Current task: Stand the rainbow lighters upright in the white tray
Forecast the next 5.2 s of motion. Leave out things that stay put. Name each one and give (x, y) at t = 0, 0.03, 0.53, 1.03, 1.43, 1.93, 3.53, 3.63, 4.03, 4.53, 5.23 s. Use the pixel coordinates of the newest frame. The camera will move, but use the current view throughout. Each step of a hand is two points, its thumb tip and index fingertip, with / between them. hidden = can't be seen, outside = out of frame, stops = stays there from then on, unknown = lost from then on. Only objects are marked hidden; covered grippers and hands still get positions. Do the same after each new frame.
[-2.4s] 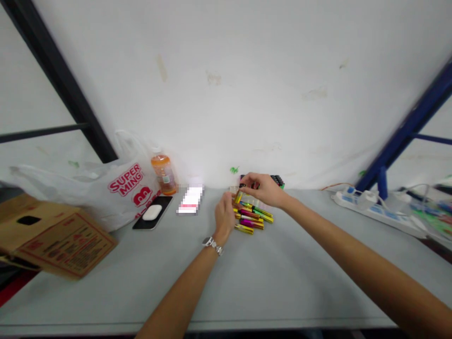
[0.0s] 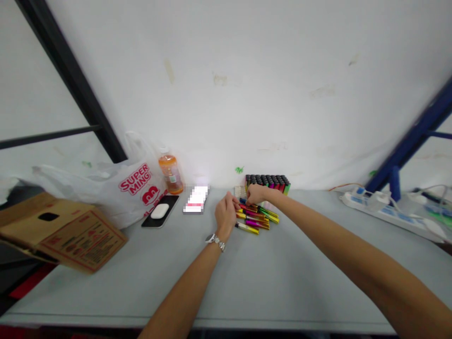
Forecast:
blue rainbow lighter: (244, 201) (244, 200) (245, 193) (248, 200) (250, 207) (250, 208) (247, 208) (248, 207) (250, 206) (247, 205) (247, 187)
left hand: (229, 193)/(238, 204) (228, 193)/(238, 204) (245, 194)/(241, 191) unknown
right hand: (247, 207)/(249, 202) (247, 207)/(249, 202) (249, 203)/(248, 200) (264, 202)/(263, 208) (261, 205)/(259, 211) (261, 205)/(259, 211) (260, 207)/(259, 212) (260, 207)/(259, 212) (252, 210)/(252, 202) (249, 197)/(249, 197) (247, 183)/(247, 182)

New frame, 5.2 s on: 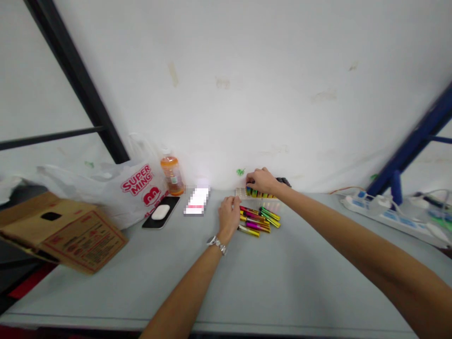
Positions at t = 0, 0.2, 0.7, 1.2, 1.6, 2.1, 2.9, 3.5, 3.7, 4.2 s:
green rainbow lighter: (270, 214) (270, 214) (270, 214) (270, 214) (270, 214) (265, 206) (244, 201) (250, 208) stops
left hand: (236, 198)/(241, 203) (235, 198)/(237, 204) (241, 201)/(242, 207) (244, 203)/(245, 206) (249, 204)/(249, 206) (249, 202)/(248, 203) (252, 198)/(252, 199) (248, 200)/(252, 217) (250, 202)/(253, 217) (243, 196)/(252, 216)
right hand: (248, 185)/(248, 184) (248, 184)/(249, 183) (249, 184)/(249, 185) (252, 189)/(249, 181) (267, 203)/(264, 199) (266, 211)/(269, 210) (259, 208)/(260, 213) (261, 205)/(263, 217) stops

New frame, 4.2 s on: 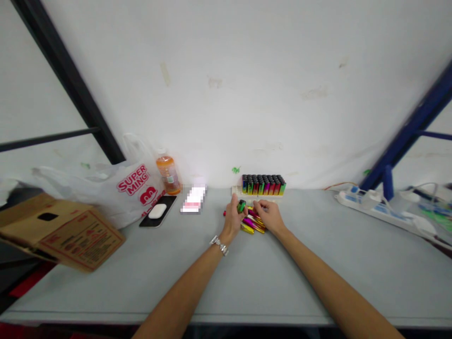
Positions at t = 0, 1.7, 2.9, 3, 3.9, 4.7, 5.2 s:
green rainbow lighter: (242, 206) (242, 205) (243, 188) stops
green rainbow lighter: (265, 216) (265, 216) (265, 216) (265, 216) (265, 216) (259, 202) (237, 202)
right hand: (254, 202)/(257, 214) (244, 200)/(245, 200) (242, 183)/(243, 183) (242, 184)/(243, 183) (252, 190)/(251, 176) (257, 204)/(261, 204) (251, 206)/(252, 206)

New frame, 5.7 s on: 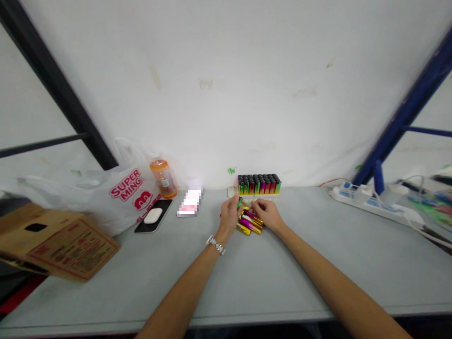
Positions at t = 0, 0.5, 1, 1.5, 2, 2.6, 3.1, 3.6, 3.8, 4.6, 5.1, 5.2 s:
green rainbow lighter: (240, 203) (241, 206) (242, 205) (240, 206) (242, 206) (241, 210) (241, 214) (235, 191) (234, 180) stops
left hand: (239, 194)/(245, 205) (240, 199)/(244, 211) (240, 197)/(244, 211) (241, 195)/(243, 211) (240, 203)/(244, 212) unknown
right hand: (252, 202)/(253, 212) (252, 204)/(253, 213) (251, 204)/(254, 213) (250, 205)/(253, 214) (251, 205)/(252, 214) (250, 206)/(249, 208) (242, 209)/(242, 208) (239, 186)/(237, 184) (233, 171)/(231, 170) (234, 177)/(232, 178) (235, 178)/(234, 179) (234, 181)/(234, 180)

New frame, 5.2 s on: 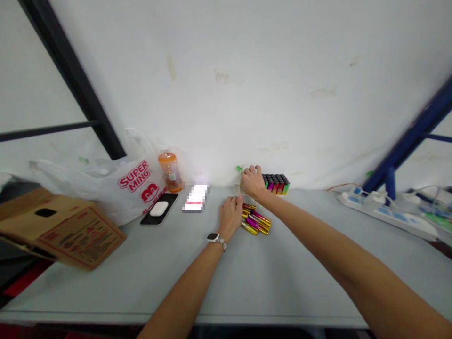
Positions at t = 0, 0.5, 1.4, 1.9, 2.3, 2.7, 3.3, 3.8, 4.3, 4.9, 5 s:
left hand: (240, 197)/(243, 207) (238, 195)/(242, 203) (233, 193)/(241, 202) (252, 193)/(252, 197) (254, 194)/(256, 198) (252, 194)/(258, 213) (250, 195)/(255, 210) (244, 192)/(255, 211) (249, 195)/(254, 212) stops
right hand: (243, 178)/(243, 178) (240, 187)/(237, 170) (251, 208)/(253, 204) (255, 205)/(257, 204) (264, 202)/(263, 210) (260, 205)/(261, 218) stops

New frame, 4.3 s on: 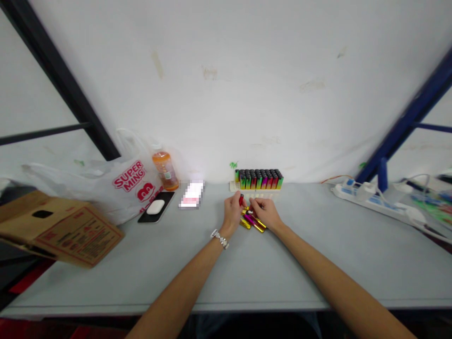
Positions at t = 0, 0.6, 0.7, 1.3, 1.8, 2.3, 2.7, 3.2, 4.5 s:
red rainbow lighter: (242, 201) (241, 200) (241, 200) (240, 201) (234, 196) (234, 176) stops
left hand: (239, 190)/(244, 207) (239, 193)/(244, 205) (238, 192)/(244, 206) (231, 189)/(243, 206) (222, 185)/(241, 196) (227, 194)/(233, 197) (230, 196)/(234, 199) (228, 196)/(232, 199) (221, 192)/(226, 193)
right hand: (249, 199)/(251, 212) (250, 199)/(251, 212) (250, 200)/(251, 212) (248, 198)/(247, 192) (239, 192)/(239, 191) (237, 173)/(235, 170) (236, 173)/(235, 171) (235, 172)/(234, 168) (239, 206)/(244, 205)

